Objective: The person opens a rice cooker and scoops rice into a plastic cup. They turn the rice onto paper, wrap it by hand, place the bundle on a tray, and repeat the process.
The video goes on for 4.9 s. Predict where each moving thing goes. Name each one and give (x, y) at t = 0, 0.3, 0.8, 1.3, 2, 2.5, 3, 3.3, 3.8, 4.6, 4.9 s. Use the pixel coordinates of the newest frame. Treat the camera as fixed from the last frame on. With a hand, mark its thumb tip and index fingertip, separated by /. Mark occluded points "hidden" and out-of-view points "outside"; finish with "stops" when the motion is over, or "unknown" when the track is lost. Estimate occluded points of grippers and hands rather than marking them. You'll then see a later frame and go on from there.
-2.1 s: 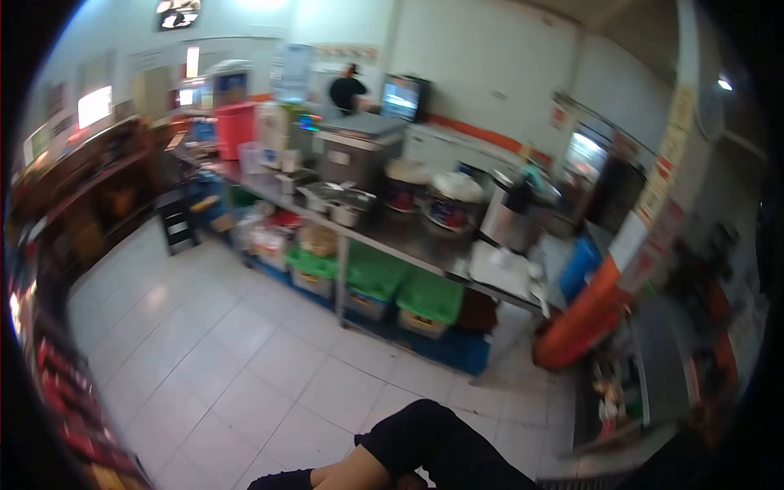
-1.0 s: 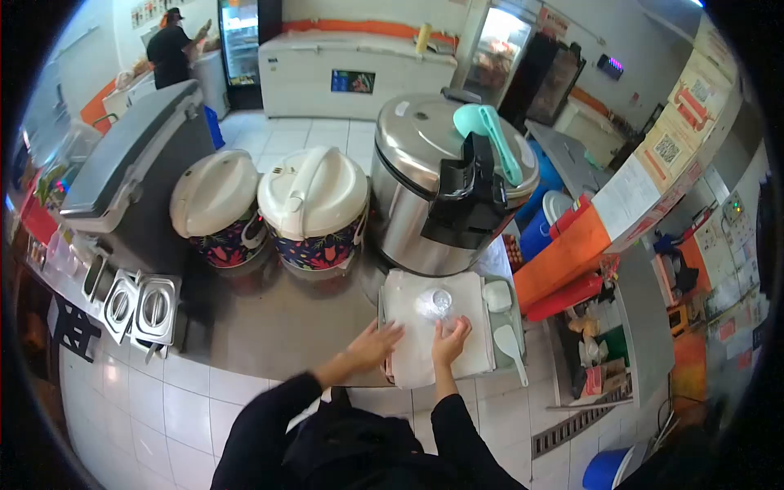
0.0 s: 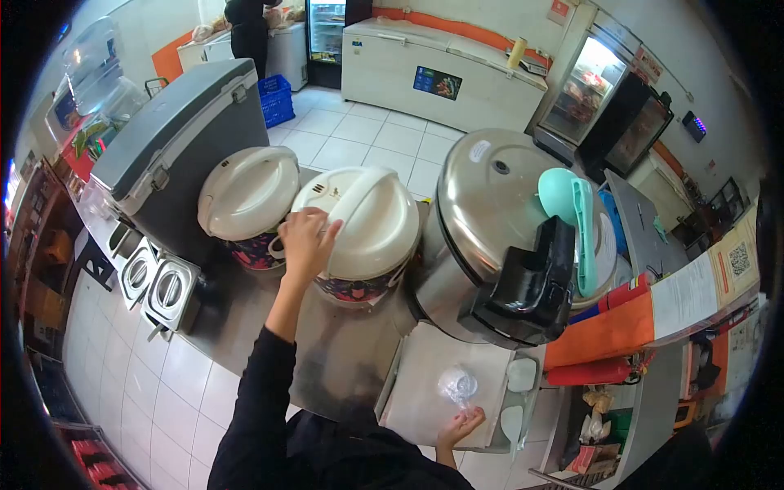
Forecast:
cream lid of floral rice cooker: (247, 192) (247, 192) (247, 192) (255, 192) (260, 168) (250, 192) stops
left hand: (343, 228)/(325, 218) (353, 200)/(331, 202) (347, 235)/(332, 209) (212, 186)/(207, 181) (228, 136)/(217, 150) (198, 190)/(185, 179) unknown

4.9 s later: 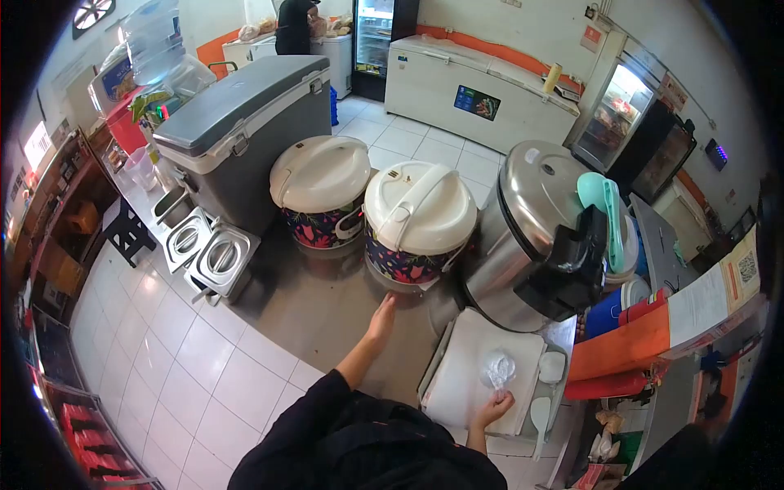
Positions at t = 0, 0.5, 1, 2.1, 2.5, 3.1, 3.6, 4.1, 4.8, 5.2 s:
large steel rice cooker lid: (561, 208) (561, 208) (561, 208) (561, 208) (561, 208) (578, 211) (640, 170) (626, 108) (635, 173) (635, 173)
teal rice scoop: (597, 194) (597, 194) (597, 194) (597, 194) (597, 194) (599, 195) (701, 217) (688, 151) (664, 156) (651, 172)
plastic cup with clear wrap: (497, 369) (494, 370) (495, 370) (407, 316) stops
left hand: (389, 300)/(387, 293) (398, 293)/(379, 285) (452, 335)/(441, 314) (473, 398)/(469, 365) unknown
right hand: (496, 392)/(503, 391) (492, 394)/(499, 396) (500, 393)/(503, 393) (478, 387)/(493, 369) (487, 413)/(510, 395) (624, 223)/(637, 208) (688, 233)/(687, 224) (671, 159)/(667, 150) (647, 159)/(646, 159) (654, 192)/(656, 188)

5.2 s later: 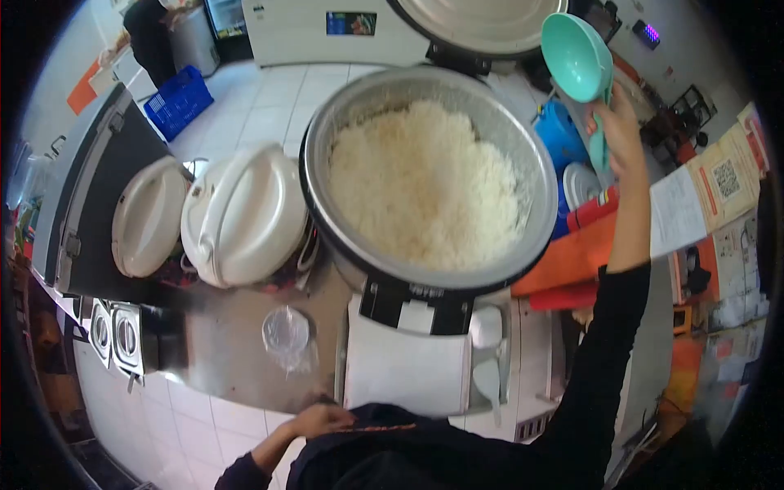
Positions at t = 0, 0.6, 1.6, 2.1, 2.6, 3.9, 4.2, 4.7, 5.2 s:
teal rice scoop: (578, 61) (449, 363) (463, 359) (455, 377) (392, 417) (328, 362) (309, 356) (314, 363) (281, 353)
plastic cup with clear wrap: (285, 333) (285, 333) (285, 333) (285, 333) hidden (233, 374) (218, 371) (209, 367) (107, 345)
stack of white wrapping paper: (405, 365) (403, 358) (405, 360) (400, 362) (311, 367) (277, 350) stops
left hand: (349, 425)/(352, 421) (377, 392)/(349, 370) (374, 374)/(349, 360) (371, 377)/(359, 377) (251, 407)/(251, 399) (222, 355)/(207, 340) (247, 381)/(231, 354) (195, 378)/(213, 354) (121, 353)/(93, 343)
right hand: (590, 96)/(592, 89) (453, 382)/(466, 373) (447, 390)/(454, 381) (441, 397)/(449, 388) (361, 429)/(359, 421) (263, 380)/(268, 378) (244, 377)/(249, 376) (235, 384)/(246, 384) (250, 382)/(251, 379)

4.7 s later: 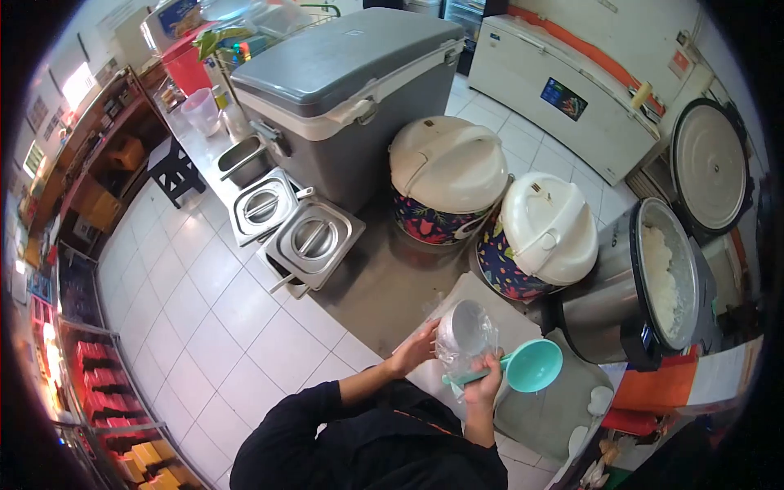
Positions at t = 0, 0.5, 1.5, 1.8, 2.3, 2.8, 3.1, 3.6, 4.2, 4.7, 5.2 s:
teal rice scoop: (532, 366) (482, 348) (527, 401) (585, 452) (597, 454) (577, 448) (580, 448) (586, 454) (595, 450) stops
plastic cup with clear wrap: (463, 331) (315, 233) (544, 190) (524, 187) (597, 231) (598, 239) (596, 226) stops
white rice paddle: (577, 441) (577, 441) (577, 441) (577, 441) (577, 441) (571, 436) (574, 434) (588, 438) (598, 434) stops
white square rice mold: (600, 401) (600, 401) (600, 401) (600, 401) (600, 401) (600, 401) (600, 401) (602, 402) (621, 364) stops
left hand: (429, 333)/(444, 319) (333, 255)/(300, 218) (538, 206)/(569, 180) (535, 214)/(533, 174) (630, 221)/(628, 212) (617, 246)/(618, 232) (612, 227)/(617, 221) (601, 402)/(612, 402) (614, 383)/(626, 370) (597, 426)/(599, 419) (633, 407)/(647, 390)
right hand: (485, 356)/(493, 360) (466, 360)/(463, 358) (515, 410)/(508, 413) (571, 453)/(565, 455) (587, 456)/(586, 459) (566, 461)/(572, 462) (570, 461)/(578, 460) (574, 455)/(579, 458) (588, 449)/(595, 450) (582, 451)/(588, 452) (582, 451)/(584, 453)

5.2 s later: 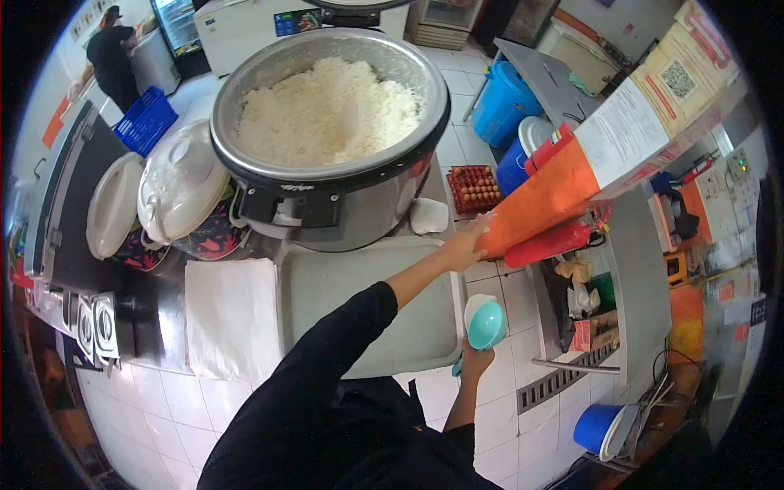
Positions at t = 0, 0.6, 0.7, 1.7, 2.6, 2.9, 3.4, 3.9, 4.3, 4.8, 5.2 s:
teal rice scoop: (486, 326) (485, 221) (483, 196) (298, 310) (318, 66) (311, 122) (306, 126) (307, 165) (300, 119) (291, 152) (298, 159)
white rice paddle: (475, 307) (467, 205) (464, 180) (103, 224) (101, 231) stops
left hand: (479, 254)/(482, 222) (345, 381)/(354, 340) (347, 380)/(354, 339) (109, 247)/(117, 246) (235, 266)/(220, 215) (258, 237)/(241, 188) (260, 243)/(242, 194) (268, 238)/(242, 184) (245, 248)/(245, 230) (264, 244)/(250, 196) (266, 244)/(252, 196)
right hand: (464, 339)/(472, 337) (459, 244)/(468, 241) (458, 216)/(467, 211) (293, 328)/(291, 328) (337, 50)/(342, 45) (333, 110)/(337, 108) (324, 130)/(344, 129) (339, 159)/(347, 159) (326, 120)/(333, 112) (324, 145)/(342, 149) (323, 150)/(336, 147)

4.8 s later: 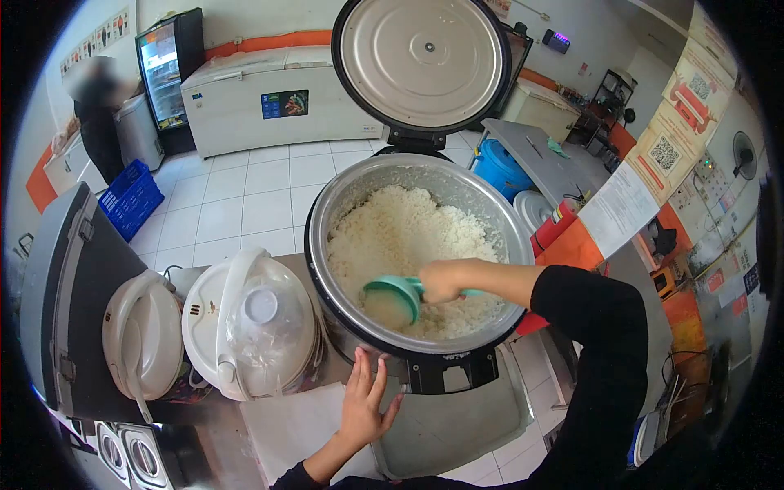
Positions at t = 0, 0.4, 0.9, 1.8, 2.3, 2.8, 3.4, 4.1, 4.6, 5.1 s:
teal rice scoop: (393, 300) (414, 312) (386, 283) (468, 260) (444, 256) (481, 343) (433, 471) (512, 395) (529, 337) (529, 313)
left hand: (399, 397)/(384, 360) (395, 395)/(382, 358) (388, 392)/(367, 349) (355, 435)/(339, 399) (316, 470)/(300, 449) (343, 442)/(333, 428) (368, 477)/(367, 467) (502, 400)/(507, 380) (525, 328)/(523, 322) (491, 302)/(487, 298)
right hand: (433, 295)/(448, 296) (448, 306)/(450, 298) (410, 283)/(415, 276) (503, 298)/(520, 298) (475, 292)/(477, 295) (512, 375)/(514, 376) (448, 488)/(439, 487) (523, 409)/(522, 410) (539, 350)/(540, 351) (536, 330)/(540, 333)

